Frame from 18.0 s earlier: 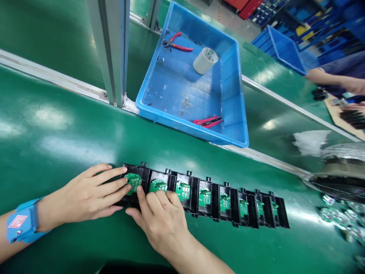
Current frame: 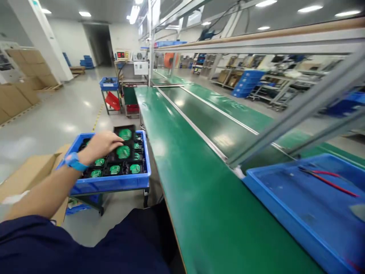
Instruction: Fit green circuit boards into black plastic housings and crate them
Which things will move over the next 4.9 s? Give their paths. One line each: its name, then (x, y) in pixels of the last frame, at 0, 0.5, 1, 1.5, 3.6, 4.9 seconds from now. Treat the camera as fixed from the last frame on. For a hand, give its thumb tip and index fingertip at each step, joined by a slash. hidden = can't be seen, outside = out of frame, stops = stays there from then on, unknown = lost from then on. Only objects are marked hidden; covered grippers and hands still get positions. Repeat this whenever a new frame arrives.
black double housing with green boards: (124, 143) (103, 145) (104, 144) (103, 140) hidden hidden
white paper slip: hidden hidden (160, 187) (118, 159) hidden hidden
left hand: (125, 143)/(124, 143) (104, 143)/(102, 144) (107, 142)/(105, 142) (108, 146)/(110, 145) outside unknown

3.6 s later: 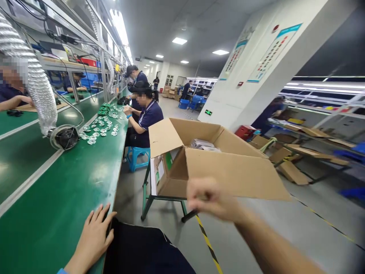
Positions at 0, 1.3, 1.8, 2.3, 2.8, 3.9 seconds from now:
translucent white wrapping bag: hidden (202, 148) (211, 123) (65, 204) outside outside
empty black hinged housing: hidden (201, 147) (211, 125) (62, 194) outside hidden
right hand: (185, 201)/(190, 206) (206, 150)/(202, 145) (213, 124)/(213, 123) (76, 205)/(70, 199) outside outside

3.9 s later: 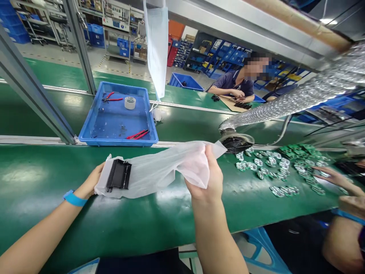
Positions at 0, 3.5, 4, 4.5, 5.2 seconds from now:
translucent white wrapping bag: (160, 169) hidden (118, 218) (105, 207) (129, 172)
empty black hinged housing: (119, 175) hidden (103, 167) stops
translucent white wrapping bag: hidden hidden (167, 200) (154, 175) (201, 174)
empty black hinged housing: hidden hidden (169, 202) (155, 176) (164, 163)

